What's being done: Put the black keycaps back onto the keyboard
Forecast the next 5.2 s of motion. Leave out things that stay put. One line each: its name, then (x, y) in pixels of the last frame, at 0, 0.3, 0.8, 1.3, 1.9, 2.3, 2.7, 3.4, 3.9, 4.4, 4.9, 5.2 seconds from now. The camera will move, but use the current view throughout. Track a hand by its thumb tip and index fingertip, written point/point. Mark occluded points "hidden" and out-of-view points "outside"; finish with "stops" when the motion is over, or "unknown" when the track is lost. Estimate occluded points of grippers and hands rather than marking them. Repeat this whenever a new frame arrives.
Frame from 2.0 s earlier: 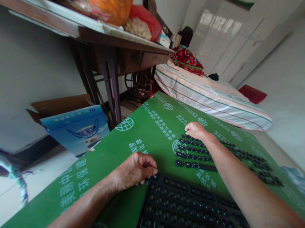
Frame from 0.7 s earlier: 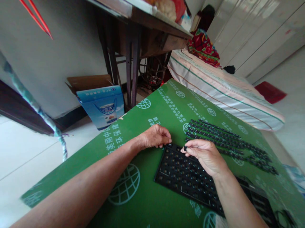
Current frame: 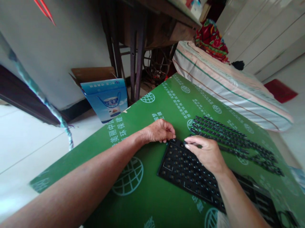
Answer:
left hand: (175, 138)/(175, 139) (176, 139)/(175, 140) (176, 139)/(175, 140) (176, 139)/(175, 140) (183, 146)/(187, 147) (182, 147)/(187, 147) (182, 147)/(186, 146) (182, 147)/(186, 147) (182, 146)/(186, 146) (184, 144)/(185, 146) (185, 145)/(186, 146) (184, 139)/(186, 139)
right hand: (187, 145)/(184, 142) (187, 145)/(183, 143) (187, 147)/(182, 151) (189, 148)/(181, 149) (189, 149)/(181, 150) (189, 148)/(182, 148) (189, 147)/(184, 147) (187, 146)/(185, 146) stops

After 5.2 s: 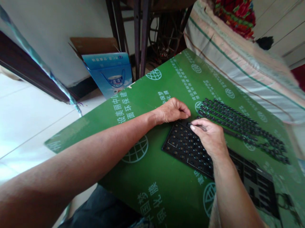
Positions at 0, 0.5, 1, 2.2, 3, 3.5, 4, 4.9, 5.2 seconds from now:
left hand: (189, 118)/(192, 118) (179, 98)/(180, 98) (180, 101)/(180, 100) (182, 102)/(181, 102) (182, 104)/(183, 104) (189, 124)/(191, 125) (189, 124)/(190, 126) (191, 123)/(189, 124) (190, 123)/(188, 123)

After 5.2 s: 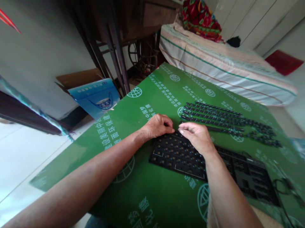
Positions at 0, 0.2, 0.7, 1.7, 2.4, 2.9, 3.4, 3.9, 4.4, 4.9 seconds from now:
black keycap: hidden hidden hidden (195, 99) (190, 99) (180, 130) (177, 134) stops
left hand: (174, 131)/(173, 131) (174, 131)/(173, 131) (174, 127)/(173, 129) (169, 124)/(168, 129) (170, 125)/(169, 129) (171, 126)/(171, 129) (171, 128)/(171, 130) (171, 129)/(171, 131) (171, 129)/(172, 131) (174, 135)/(174, 133)
right hand: (180, 131)/(179, 127) (180, 129)/(178, 127) (180, 128)/(176, 127) (196, 102)/(192, 100) (191, 103)/(188, 102) (181, 132)/(177, 132) (178, 134)/(174, 136) stops

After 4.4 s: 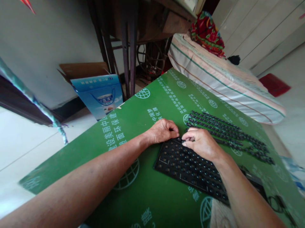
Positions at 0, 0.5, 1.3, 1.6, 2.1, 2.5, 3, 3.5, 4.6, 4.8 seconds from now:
left hand: (178, 135)/(179, 138) (181, 142)/(181, 140) (183, 141)/(185, 142) (183, 141)/(185, 142) (183, 142)/(186, 142) (182, 138)/(184, 141) (183, 140)/(185, 141) (184, 141)/(185, 142) (183, 140)/(185, 142) (185, 139)/(184, 140)
right hand: (184, 143)/(182, 143) (184, 143)/(182, 143) (185, 144)/(185, 144) (187, 142)/(184, 143) (186, 143)/(185, 143) (187, 143)/(186, 143) (187, 144)/(186, 143) (186, 144)/(185, 144) (187, 142)/(185, 143) (193, 141)/(191, 141)

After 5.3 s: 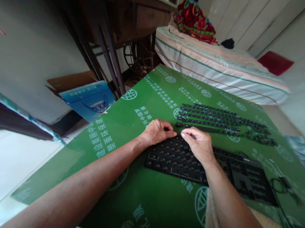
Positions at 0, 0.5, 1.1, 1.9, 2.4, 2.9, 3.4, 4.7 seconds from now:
black keycap: hidden hidden hidden hidden (196, 100) (193, 102) (192, 101) (193, 139)
left hand: (175, 134)/(173, 136) (173, 130)/(172, 134) (173, 134)/(171, 134) (171, 132)/(169, 134) (169, 131)/(168, 134) (169, 133)/(167, 135) (168, 133)/(168, 135) (172, 134)/(172, 136)
right hand: (183, 134)/(181, 135) (184, 133)/(181, 134) (182, 132)/(179, 134) (184, 130)/(181, 132) (198, 101)/(194, 102) (195, 104)/(191, 103) (193, 103)/(191, 103) (195, 140)/(191, 142)

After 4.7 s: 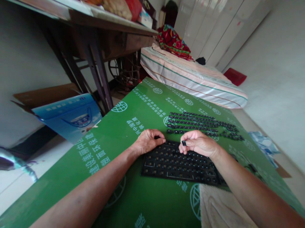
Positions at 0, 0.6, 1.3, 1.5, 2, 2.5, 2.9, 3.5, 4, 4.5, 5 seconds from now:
black keycap: (184, 143) (178, 143) (171, 144) (171, 144) (170, 143) (170, 143) (170, 143) (170, 143) (170, 144) stops
right hand: (186, 144)/(182, 146) (178, 146)/(177, 144) (173, 145)/(173, 146) (172, 145)/(173, 146) (172, 145)/(172, 147) (172, 145)/(172, 148) (172, 145)/(175, 148) (172, 145)/(174, 148) (172, 145)/(171, 147) (172, 144)/(171, 148) (172, 148)/(169, 145)

